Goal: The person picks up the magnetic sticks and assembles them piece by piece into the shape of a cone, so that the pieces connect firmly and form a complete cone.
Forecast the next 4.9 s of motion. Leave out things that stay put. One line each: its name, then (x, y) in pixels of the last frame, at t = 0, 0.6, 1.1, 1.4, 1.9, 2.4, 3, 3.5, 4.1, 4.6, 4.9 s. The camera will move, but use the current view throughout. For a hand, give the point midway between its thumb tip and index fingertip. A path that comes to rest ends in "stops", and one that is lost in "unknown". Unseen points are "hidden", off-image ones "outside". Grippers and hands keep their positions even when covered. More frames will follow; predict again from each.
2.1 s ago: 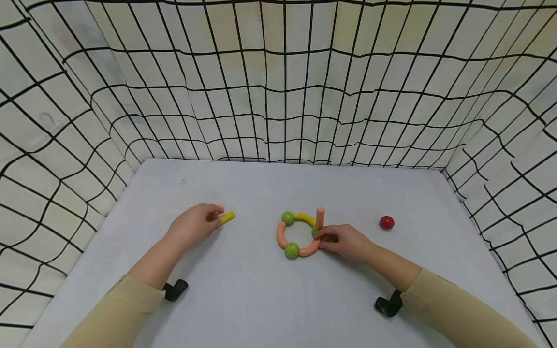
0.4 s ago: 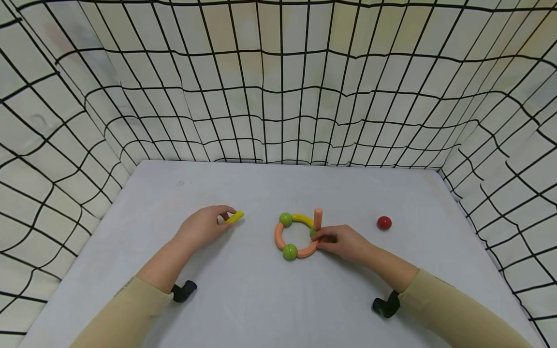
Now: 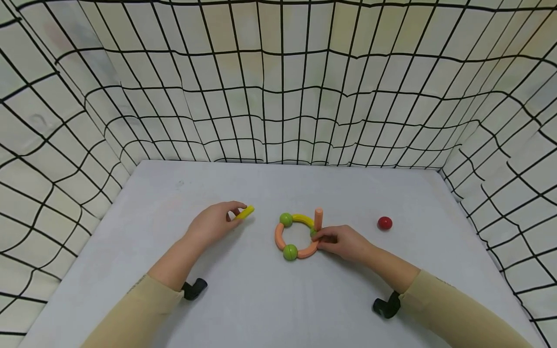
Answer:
straight yellow magnetic stick: (245, 214) (268, 208) (279, 203) (284, 200) (289, 203) (290, 206) (291, 209) stops
left hand: (234, 214) (259, 207) (270, 200) (275, 197) (280, 199) (282, 202) (282, 207) (282, 209) (259, 205) (227, 208) (213, 209)

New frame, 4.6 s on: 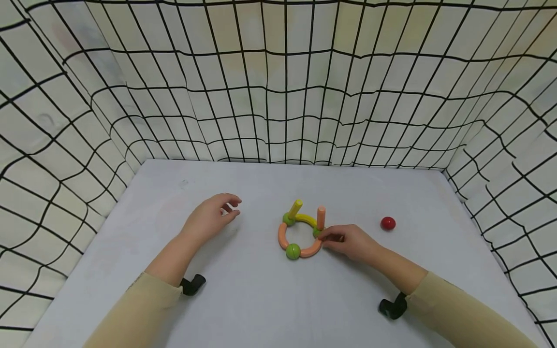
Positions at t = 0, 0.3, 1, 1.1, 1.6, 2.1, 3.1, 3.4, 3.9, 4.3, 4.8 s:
straight orange magnetic stick: (210, 217) (210, 216) (212, 215) (212, 215) (213, 215) (217, 217) (254, 222) (266, 225) (279, 227) (286, 229) (291, 233)
left hand: (230, 207) (217, 208) (209, 212) (208, 214) (205, 214) (209, 214) (247, 220) (258, 224) (270, 225) (279, 227) (284, 231)
right hand: (309, 242) (317, 239) (316, 232) (315, 232) (315, 231) (314, 232) stops

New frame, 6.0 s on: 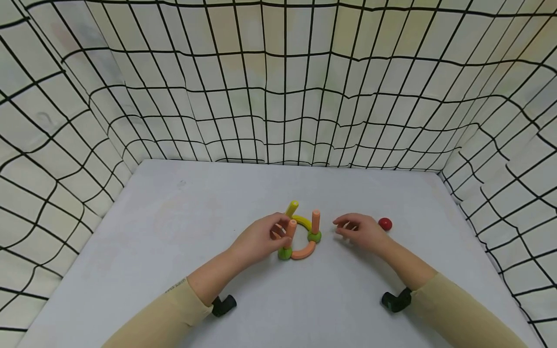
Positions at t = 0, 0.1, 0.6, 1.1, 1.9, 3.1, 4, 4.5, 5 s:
red magnetic ball: (385, 224) (385, 224) (385, 224) (385, 224) (384, 225) (381, 220) (357, 208) (336, 203) (315, 203)
right hand: (323, 228) (328, 226) (356, 217) (375, 219) (371, 223) (367, 218) (344, 207) (324, 203) (304, 203)

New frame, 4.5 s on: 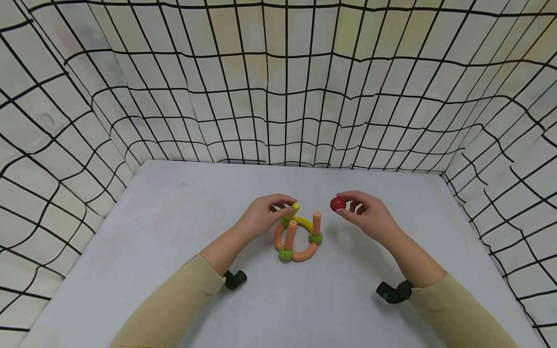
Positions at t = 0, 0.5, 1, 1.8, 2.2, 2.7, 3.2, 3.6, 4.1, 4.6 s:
red magnetic ball: (338, 204) (317, 204) (314, 205) (304, 205) (303, 206) (303, 206) (303, 206) (303, 208) (301, 210) hidden
left hand: (284, 207) (285, 208) (286, 208) (286, 209) (287, 209) (281, 211) (282, 225) (284, 229) (285, 229) unknown
right hand: (325, 204) (306, 204) (304, 206) (292, 206) (292, 206) (291, 206) (291, 206) (291, 207) (289, 211) unknown

